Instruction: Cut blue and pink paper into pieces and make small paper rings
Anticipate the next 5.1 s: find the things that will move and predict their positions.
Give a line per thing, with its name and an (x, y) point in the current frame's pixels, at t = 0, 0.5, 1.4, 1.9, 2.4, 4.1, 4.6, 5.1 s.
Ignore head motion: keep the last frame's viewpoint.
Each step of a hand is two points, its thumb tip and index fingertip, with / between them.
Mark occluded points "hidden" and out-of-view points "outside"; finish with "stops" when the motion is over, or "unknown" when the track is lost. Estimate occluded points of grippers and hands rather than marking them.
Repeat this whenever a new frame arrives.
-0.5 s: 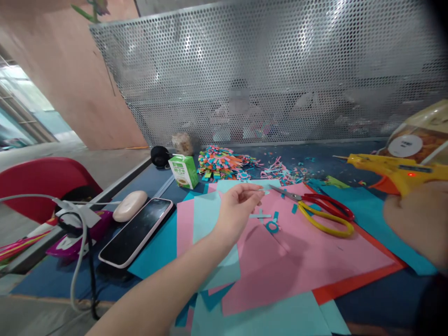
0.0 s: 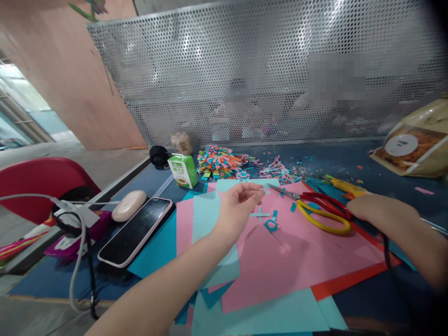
teal paper ring: (271, 225) (271, 225) (271, 225) (278, 226) hidden hidden (286, 217) (286, 217)
small light blue and pink paper decoration: (266, 189) (259, 188) (260, 191) (262, 193) (265, 197) (275, 205) (281, 209) (282, 210)
left hand: (269, 190)/(262, 190) (264, 189)/(257, 187) (262, 191)/(258, 190) (264, 192)/(261, 191) (267, 195)/(264, 194) (278, 207)/(273, 202) (285, 210)/(276, 207) (281, 210)/(279, 208)

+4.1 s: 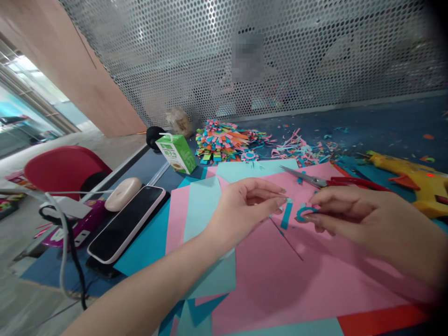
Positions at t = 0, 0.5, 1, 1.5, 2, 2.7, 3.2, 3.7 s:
teal paper ring: hidden (305, 215) (304, 216) (305, 217) (305, 217) (305, 219) (322, 225) (321, 230)
small light blue and pink paper decoration: (288, 200) (297, 206) (298, 208) (297, 207) (298, 207) (299, 211) (325, 244) hidden
left hand: (292, 203)/(285, 195) (305, 209)/(290, 202) (298, 208)/(294, 204) (293, 198)/(290, 195) (296, 207)/(291, 198) (299, 211)/(295, 201) (284, 231)/(310, 203) (301, 256)/(366, 298)

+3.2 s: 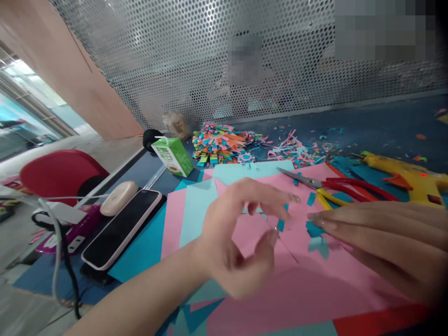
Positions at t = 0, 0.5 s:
left hand: (276, 234)/(299, 207) (294, 259)/(355, 303)

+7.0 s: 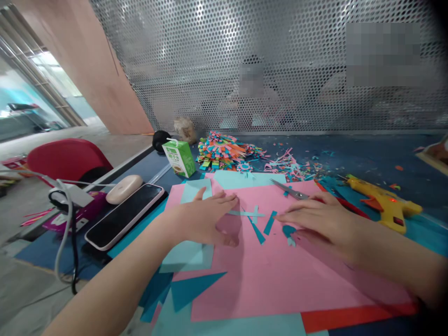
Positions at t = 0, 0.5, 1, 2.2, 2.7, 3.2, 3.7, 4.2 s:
long light blue paper strip: (246, 214) (255, 215) (259, 217) (234, 203) (261, 195) (279, 241) (271, 248) (277, 244)
short light blue paper strip: (255, 213) hidden hidden (251, 208) (243, 209) (268, 241) hidden hidden
left hand: (237, 246)/(239, 200) (242, 232)/(259, 204) (247, 217)/(263, 204) (239, 209)/(242, 186) (250, 200)/(254, 196) (277, 235)/(277, 216) (284, 236)/(283, 208) (279, 225)/(275, 195)
right hand: (298, 228)/(276, 225) (304, 229)/(271, 221) (304, 223)/(275, 220) (297, 214)/(281, 212) unknown

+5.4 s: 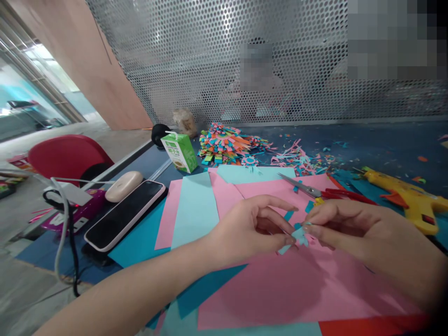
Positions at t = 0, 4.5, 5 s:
teal paper ring: (302, 231) (321, 265) (321, 265)
small light blue and pink paper decoration: (305, 240) (309, 259) (309, 259)
long light blue paper strip: (290, 244) (301, 216) (254, 159)
left hand: (299, 249)/(296, 213) (295, 225)/(291, 228) (251, 171)/(246, 174)

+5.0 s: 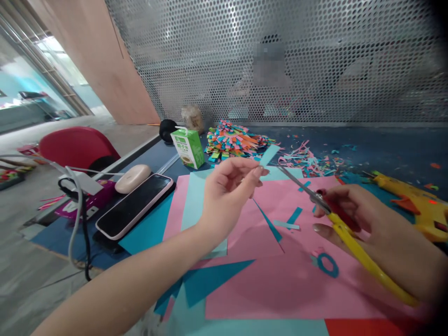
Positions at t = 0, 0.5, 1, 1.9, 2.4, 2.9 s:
scissors with red and yellow handles: hidden (329, 218) (329, 219) (330, 219) (336, 200) (343, 197)
long light blue paper strip: (268, 156) (272, 178) (274, 179) (273, 183) hidden hidden
left hand: (264, 167)/(258, 170) (280, 183)/(273, 187) (277, 184)/(274, 188) (274, 181)/(269, 184) (255, 196)/(264, 193) (284, 205)/(293, 174)

